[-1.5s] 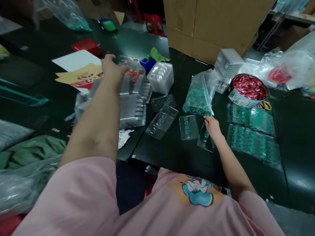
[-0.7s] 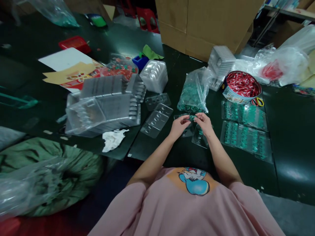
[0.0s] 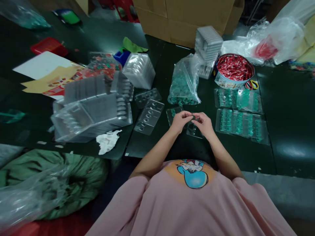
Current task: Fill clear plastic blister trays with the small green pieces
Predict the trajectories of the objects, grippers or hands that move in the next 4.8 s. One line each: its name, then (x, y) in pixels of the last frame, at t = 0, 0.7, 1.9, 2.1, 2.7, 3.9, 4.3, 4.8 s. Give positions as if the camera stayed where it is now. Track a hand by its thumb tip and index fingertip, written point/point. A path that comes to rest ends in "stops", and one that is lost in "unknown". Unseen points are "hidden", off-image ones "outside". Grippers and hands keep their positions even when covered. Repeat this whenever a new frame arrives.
clear plastic blister tray: (195, 129) (195, 129) (199, 127) (199, 126) (200, 121) stops
small green plastic piece: (193, 117) (196, 125) hidden hidden hidden hidden hidden hidden
small green plastic piece: hidden hidden (191, 102) (193, 104) (196, 130) (196, 130) (197, 130) hidden
left hand: (194, 117)/(192, 116) (193, 125)/(197, 125) (199, 128)/(199, 130) (199, 129)/(199, 129) (194, 132)/(196, 130) (192, 130)/(196, 125) stops
right hand: (192, 121)/(192, 115) (197, 127)/(197, 127) (191, 104)/(190, 101) (193, 107)/(192, 104) (198, 132)/(196, 130) (197, 133)/(196, 129) (200, 132)/(196, 127) (202, 130)/(198, 126)

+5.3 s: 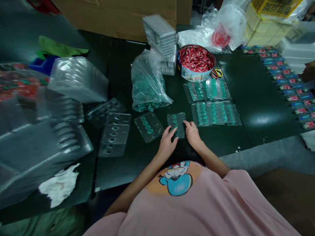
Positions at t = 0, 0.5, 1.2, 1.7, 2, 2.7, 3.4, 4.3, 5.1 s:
clear plastic blister tray: (177, 125) (183, 128) (184, 135) (221, 141) (233, 134) stops
clear plastic blister tray: (149, 127) (149, 127) (149, 127) (149, 127) (149, 127) (150, 129) (157, 134) (153, 137) (153, 137)
small green plastic piece: hidden hidden hidden hidden hidden hidden (158, 107) (161, 131) (161, 133)
left hand: (176, 137)/(176, 128) (179, 136)/(172, 124) (182, 142)/(173, 128) (191, 153)/(192, 141) (181, 152)/(182, 142) (160, 145)/(161, 140) (163, 145)/(167, 142) (160, 134)/(161, 130) (158, 132)/(157, 133)
right hand: (188, 128)/(183, 121) (192, 130)/(190, 123) (195, 128)/(191, 123) (231, 140)/(229, 131) (241, 136)/(240, 128) (211, 130)/(208, 125) (160, 110)/(157, 109) (162, 131)/(161, 132) (161, 131)/(163, 131)

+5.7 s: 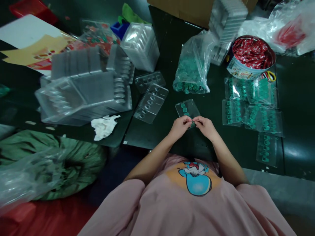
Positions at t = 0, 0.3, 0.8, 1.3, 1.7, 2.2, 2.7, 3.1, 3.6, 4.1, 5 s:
clear plastic blister tray: (188, 113) (188, 113) (189, 112) (189, 112) (189, 112) (189, 117) (236, 150) (247, 150) stops
clear plastic blister tray: (151, 103) (151, 103) (151, 103) (151, 103) (151, 103) (151, 103) (151, 103) (150, 104) (173, 121) (165, 114) (153, 101)
clear plastic blister tray: hidden hidden hidden hidden hidden hidden hidden hidden (186, 115) (187, 119) (195, 124)
clear plastic blister tray: hidden hidden hidden hidden hidden hidden hidden hidden (189, 114) (194, 122) (197, 130)
left hand: (191, 124)/(191, 124) (192, 122)/(191, 122) (189, 122)/(192, 123) (188, 122)/(192, 123) (189, 123)/(193, 121) (194, 131)/(196, 130) (201, 142)/(205, 140) (158, 113)/(159, 108) (182, 130)/(184, 127) (163, 121)/(160, 119) (163, 112)/(163, 109)
right hand: (195, 122)/(192, 122) (195, 122)/(192, 123) (196, 122)/(195, 122) (195, 122)/(194, 123) (197, 120)/(195, 120) (201, 119)/(196, 115) (249, 158)/(244, 149) (253, 149)/(253, 144) (194, 125)/(188, 123) (210, 124)/(205, 124) (194, 88)/(190, 82)

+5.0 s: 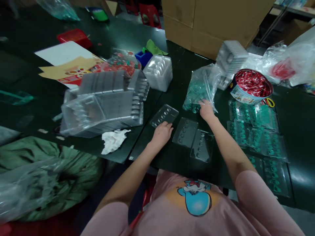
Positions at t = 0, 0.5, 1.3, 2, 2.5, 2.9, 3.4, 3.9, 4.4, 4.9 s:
clear plastic blister tray: (164, 118) (170, 130) stops
clear plastic blister tray: (202, 146) (202, 146) (202, 146) (202, 146) (202, 146) (202, 146) (202, 146) (207, 148) (208, 150) (214, 148)
small green plastic piece: hidden (203, 114) (205, 124) (208, 126) (208, 134) (208, 133) (213, 132) (210, 137) (208, 135) (206, 132)
left hand: (172, 129)/(172, 125) (179, 142)/(178, 138) (202, 125)/(204, 124) (209, 131)/(210, 125) (210, 139)/(205, 136) (211, 131)/(207, 129) (214, 135)/(213, 131) (211, 140)/(212, 136) (211, 139)/(213, 137) (212, 132)/(212, 129)
right hand: (202, 108)/(198, 102) (206, 116)/(202, 115) (209, 123)/(209, 122) (211, 128)/(209, 126) (210, 134)/(210, 136) (213, 133)/(215, 134) (219, 133)/(220, 133) (225, 136)/(224, 135) (216, 131)/(215, 130) (212, 121)/(210, 119)

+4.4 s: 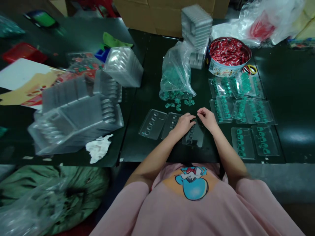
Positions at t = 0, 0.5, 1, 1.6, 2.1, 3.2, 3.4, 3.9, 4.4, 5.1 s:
small green plastic piece: (192, 119) (190, 118) (187, 116) hidden hidden hidden hidden hidden hidden hidden
small green plastic piece: (192, 103) (191, 104) (185, 111) (185, 114) (185, 117) (189, 119) (191, 118) (193, 117) (191, 119) (197, 119)
left hand: (195, 123)/(197, 121) (194, 116)/(194, 113) (179, 109)/(179, 106) (185, 115)/(184, 112) (184, 116)/(183, 113) (189, 116)/(188, 114) (189, 117)/(189, 112) (192, 119)/(192, 114) (188, 116)/(190, 119) (123, 88)/(124, 93)
right hand: (198, 114)/(197, 113) (193, 104)/(191, 103) (187, 112)/(184, 111) (185, 114)/(185, 112) (186, 116)/(186, 115) (191, 116)/(193, 118) (193, 116)/(196, 116) (194, 115)/(198, 115) (193, 118)/(195, 116) (200, 118)/(202, 115)

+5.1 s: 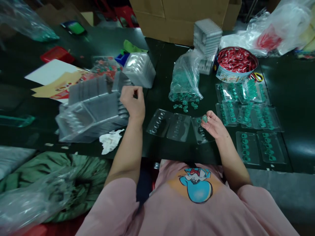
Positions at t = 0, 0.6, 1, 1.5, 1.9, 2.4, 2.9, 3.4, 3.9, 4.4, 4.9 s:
small green plastic piece: (204, 119) (200, 117) (197, 118) (201, 119) (204, 122) (202, 122) (202, 124) (202, 123) (200, 123) (200, 123) hidden
small green plastic piece: hidden hidden hidden hidden hidden hidden hidden hidden (186, 109) (186, 107) (200, 119)
left hand: (140, 87)/(141, 91) (132, 75)/(134, 79) (199, 122)/(200, 114) (199, 120)/(201, 115) (201, 125)/(204, 121) (200, 124)/(203, 122) (202, 125)/(202, 125) (200, 124)/(203, 123) (198, 124)/(200, 123) (185, 112)/(189, 110) (201, 122)/(200, 118)
right hand: (207, 118)/(209, 116) (203, 116)/(205, 115) (199, 116)/(202, 116) (207, 114)/(208, 115) (208, 118)/(209, 118) (204, 122)/(202, 121) (206, 124)/(202, 123) (206, 121)/(202, 120) (204, 124)/(201, 123) (205, 121)/(203, 120) (201, 120)/(199, 118)

